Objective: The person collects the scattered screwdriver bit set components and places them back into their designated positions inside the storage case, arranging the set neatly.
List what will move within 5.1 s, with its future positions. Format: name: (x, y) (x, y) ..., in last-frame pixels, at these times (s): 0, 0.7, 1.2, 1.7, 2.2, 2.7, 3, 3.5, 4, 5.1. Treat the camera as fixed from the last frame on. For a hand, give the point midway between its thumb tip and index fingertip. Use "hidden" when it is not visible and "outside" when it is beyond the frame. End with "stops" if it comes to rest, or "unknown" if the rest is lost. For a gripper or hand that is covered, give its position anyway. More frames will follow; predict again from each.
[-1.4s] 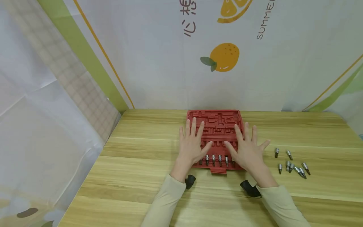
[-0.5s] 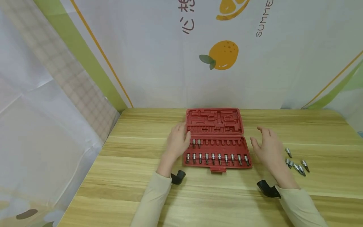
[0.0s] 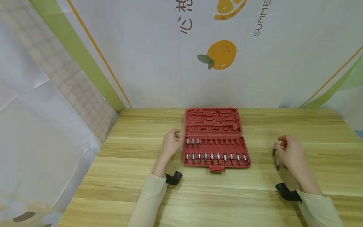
silver socket screwdriver bit: hidden hidden hidden hidden hidden (282, 155) (273, 153) (260, 149) (248, 146) (224, 140)
left hand: (180, 134) (182, 142) stops
right hand: (276, 142) (301, 156) unknown

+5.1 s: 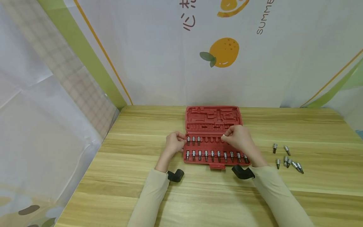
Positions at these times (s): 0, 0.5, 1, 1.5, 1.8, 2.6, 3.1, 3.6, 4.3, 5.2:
silver socket screwdriver bit: (225, 138) (216, 138) (206, 137) (204, 139) stops
right hand: (222, 138) (213, 139) (203, 137) (201, 137) (200, 139) (202, 140) (202, 139) (202, 140) (211, 137) (237, 132)

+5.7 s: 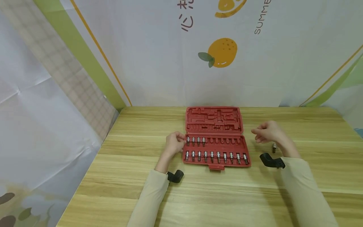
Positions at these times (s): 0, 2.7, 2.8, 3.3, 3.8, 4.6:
silver socket screwdriver bit: hidden hidden (277, 144) (265, 142) (250, 140) (229, 140)

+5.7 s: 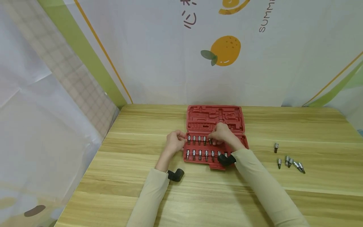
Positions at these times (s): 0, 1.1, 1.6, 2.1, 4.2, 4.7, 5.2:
right hand: (207, 139) (209, 139) (213, 139) (222, 137) (275, 145) unknown

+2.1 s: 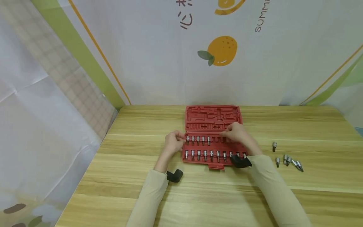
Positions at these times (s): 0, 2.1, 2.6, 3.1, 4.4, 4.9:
silver socket screwdriver bit: (275, 146) (275, 146) (273, 147) (272, 147) (241, 140) (232, 139)
right hand: (221, 137) (273, 144) unknown

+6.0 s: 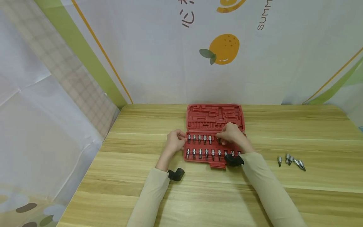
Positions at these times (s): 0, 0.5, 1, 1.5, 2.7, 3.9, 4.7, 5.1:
right hand: (217, 139) (214, 138) (215, 138) (213, 137) (216, 137) (231, 132) (246, 139) (257, 142)

